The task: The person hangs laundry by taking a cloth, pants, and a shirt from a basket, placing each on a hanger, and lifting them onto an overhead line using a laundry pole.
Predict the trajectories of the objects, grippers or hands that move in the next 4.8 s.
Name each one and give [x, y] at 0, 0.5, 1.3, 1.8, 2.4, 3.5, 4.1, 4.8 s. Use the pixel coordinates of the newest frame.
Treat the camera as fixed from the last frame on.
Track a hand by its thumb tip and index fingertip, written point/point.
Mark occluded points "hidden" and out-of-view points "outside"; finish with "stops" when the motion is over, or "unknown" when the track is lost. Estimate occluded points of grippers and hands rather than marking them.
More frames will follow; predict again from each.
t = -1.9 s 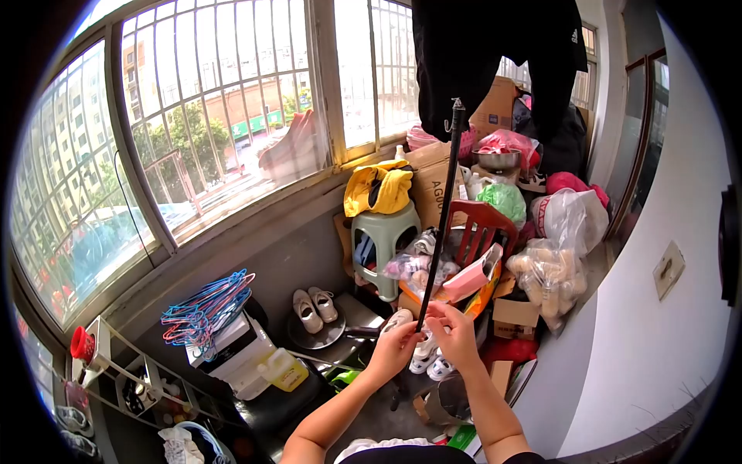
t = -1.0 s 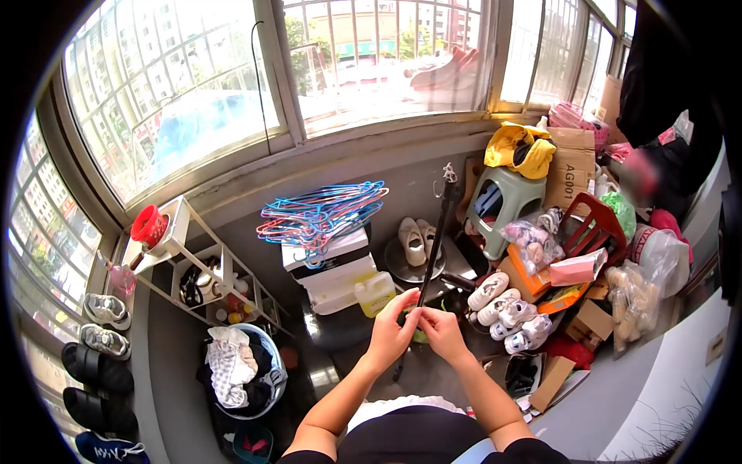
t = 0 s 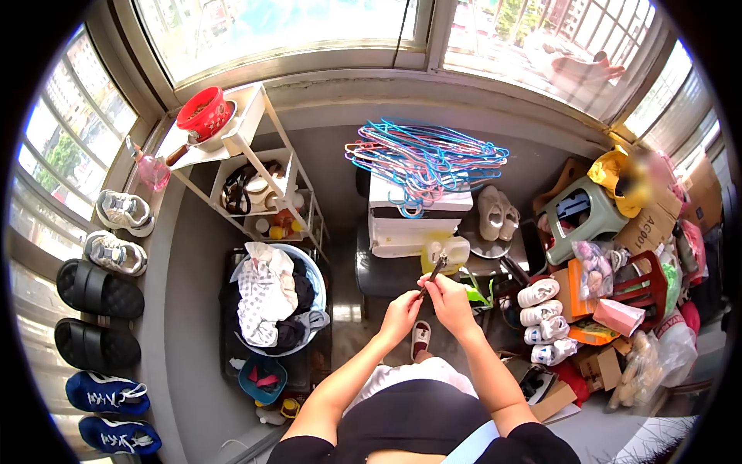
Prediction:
black laundry pole: [427, 284] [424, 264] [420, 247] [420, 246] [416, 269] stops
white bear-print checked cloth: [265, 292] [265, 292] [265, 292] [265, 292] [265, 292] [260, 287] [284, 292] [290, 304]
left hand: [420, 301]/[420, 294] [430, 282]/[423, 262] [433, 256]/[425, 234] [427, 260]/[415, 242] [370, 270]/[354, 265] [256, 327]/[250, 315] [304, 325]/[296, 315] [269, 313]/[267, 304]
right hand: [429, 283]/[425, 279] [432, 258]/[428, 257] [428, 241]/[424, 234] [421, 244]/[425, 225] [370, 263]/[376, 250] [298, 315]/[302, 298] [298, 308]/[297, 297] [308, 317]/[300, 305]

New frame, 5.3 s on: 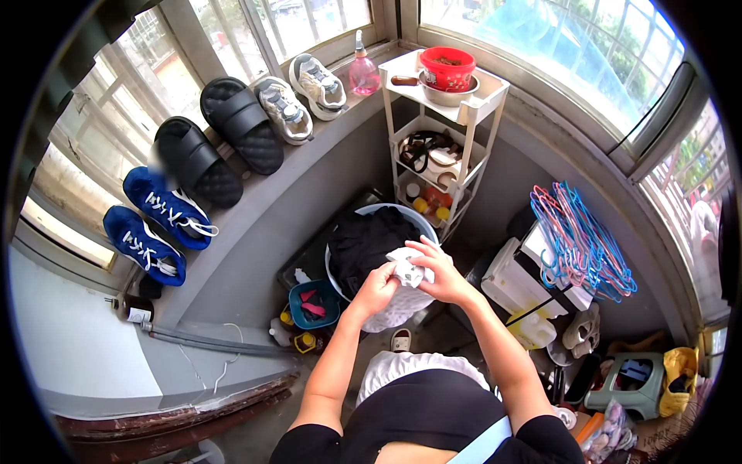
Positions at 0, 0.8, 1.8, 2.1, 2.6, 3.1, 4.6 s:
white bear-print checked cloth: [402, 288] [446, 286] [502, 273] [530, 277] [538, 308] [491, 348] [487, 395]
left hand: [398, 278]/[408, 267] [444, 244]/[452, 228] [523, 216]/[527, 210] [560, 223]/[563, 213] [537, 278]/[540, 271] [520, 345]/[525, 339] [484, 403]/[488, 396]
right hand: [416, 285]/[407, 256] [479, 267]/[484, 261] [575, 292]/[582, 276] [611, 305]/[619, 300] [626, 323]/[634, 313] [517, 404]/[543, 367] [523, 405]/[525, 395]

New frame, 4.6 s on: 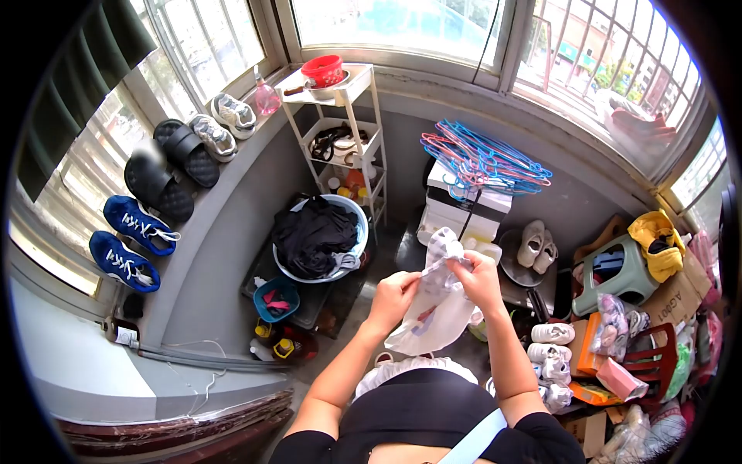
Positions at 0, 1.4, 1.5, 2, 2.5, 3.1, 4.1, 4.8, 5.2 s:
white bear-print checked cloth: [435, 296] [432, 277] [433, 277] [429, 284] [429, 287] [416, 287] [408, 314] [422, 299] [424, 290]
left hand: [417, 282]/[419, 275] [338, 254]/[344, 250] [336, 258]/[343, 251] [327, 258]/[337, 252] [341, 263]/[338, 251] [314, 249]/[324, 250] [419, 281]/[429, 249] [388, 287]/[391, 267] [372, 265]/[381, 265]
right hand: [448, 263]/[449, 259] [525, 253]/[528, 249] [526, 259]/[529, 253] [527, 269]/[518, 266] [521, 269]/[520, 256] [509, 296]/[509, 286] [440, 284]/[435, 274] [448, 274]/[447, 269] [468, 264]/[469, 258]

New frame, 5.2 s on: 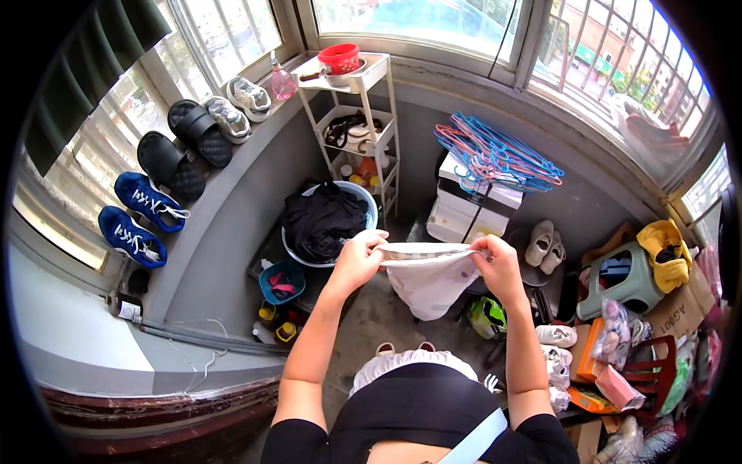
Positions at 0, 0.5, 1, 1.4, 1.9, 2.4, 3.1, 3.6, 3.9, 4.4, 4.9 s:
white bear-print checked cloth: [428, 276] [411, 275] [400, 277] [393, 281] [378, 280] [372, 258] [461, 203] [482, 189] [480, 191] [440, 199] [374, 233]
blue clothes hanger: hidden hidden hidden hidden hidden hidden [511, 143] [516, 142] [521, 136] [474, 128] [369, 217]
left hand: [378, 248]/[387, 249] [374, 249]/[377, 238] [360, 246]/[367, 248] [359, 241]/[361, 243] [353, 244]/[359, 241] [407, 266]/[393, 238] [455, 193]/[453, 179] [477, 181]/[473, 167] [475, 182]/[472, 169] [436, 190]/[428, 174] [371, 225]/[364, 213]
right hand: [474, 253]/[474, 247] [466, 251]/[463, 242] [447, 256]/[445, 257] [428, 274]/[431, 267] [401, 271]/[391, 255] [396, 247]/[393, 225] [511, 158]/[511, 152] [513, 150]/[510, 148] [521, 140]/[517, 134] [497, 143]/[495, 140] [400, 218]/[392, 215]

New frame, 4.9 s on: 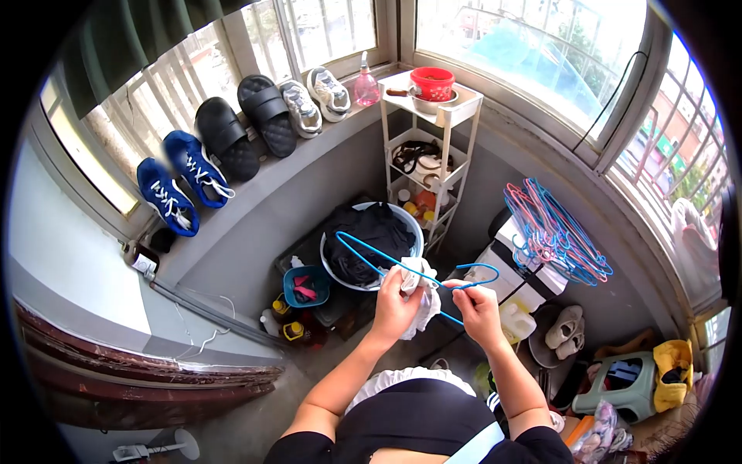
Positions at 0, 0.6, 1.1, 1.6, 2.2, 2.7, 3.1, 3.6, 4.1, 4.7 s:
white bear-print checked cloth: [420, 295] [350, 327] [360, 337] [387, 332] [345, 330] [360, 332] [364, 337] [350, 330] [359, 330] [395, 324]
blue clothes hanger: [423, 283] [353, 313] [364, 305] [399, 295] [394, 318] [413, 307] [414, 290] [381, 271] [374, 283] [386, 295]
left hand: [420, 285]/[417, 271] [383, 299]/[381, 279] [349, 335]/[335, 316] [375, 322]/[373, 307] [351, 303]/[342, 302] [346, 307]/[344, 305] [348, 313]/[339, 313] [317, 318]/[308, 324] [305, 326]/[297, 331] [317, 324]/[316, 322]
right hand: [453, 292]/[446, 286] [392, 316]/[383, 314] [410, 302]/[399, 301] [451, 301]/[439, 297] [436, 313]/[427, 312] [442, 280]/[445, 284] [459, 279]/[480, 267] [383, 317]/[387, 309] [425, 294]/[424, 297] [452, 284]/[459, 284]

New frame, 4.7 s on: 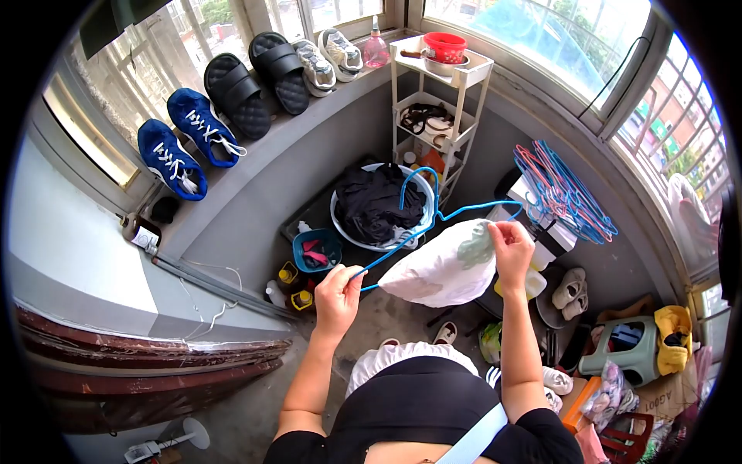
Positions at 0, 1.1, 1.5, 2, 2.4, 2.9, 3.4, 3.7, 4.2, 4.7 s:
black laundry pole: [485, 292] [485, 292] [485, 292] [485, 292] [485, 292] [485, 292] [485, 292] [485, 292] [560, 230] [547, 243]
white bear-print checked cloth: [443, 267] [433, 286] [433, 282] [445, 255] [446, 259] [447, 276] [486, 240] [507, 243] [527, 247] [519, 235]
blue clothes hanger: [438, 233] [463, 230] [472, 229] [474, 219] [490, 193] [491, 184] [488, 224] [507, 229] [524, 224] [520, 222]
left hand: [362, 271]/[360, 270] [381, 258]/[380, 252] [390, 245]/[387, 243] [401, 252]/[355, 210] [412, 272]/[410, 270] [404, 298]/[400, 279] [467, 229]/[464, 205] [496, 228]/[493, 227] [509, 227]/[505, 228] [509, 229]/[506, 228]
right hand: [491, 226]/[497, 227] [431, 273]/[434, 256] [455, 257]/[468, 234] [488, 208]/[496, 207] [510, 171]/[515, 175] [516, 158]/[519, 160] [500, 221]/[506, 220] [531, 225]/[537, 211] [537, 232]/[537, 234] [517, 257]/[515, 258]

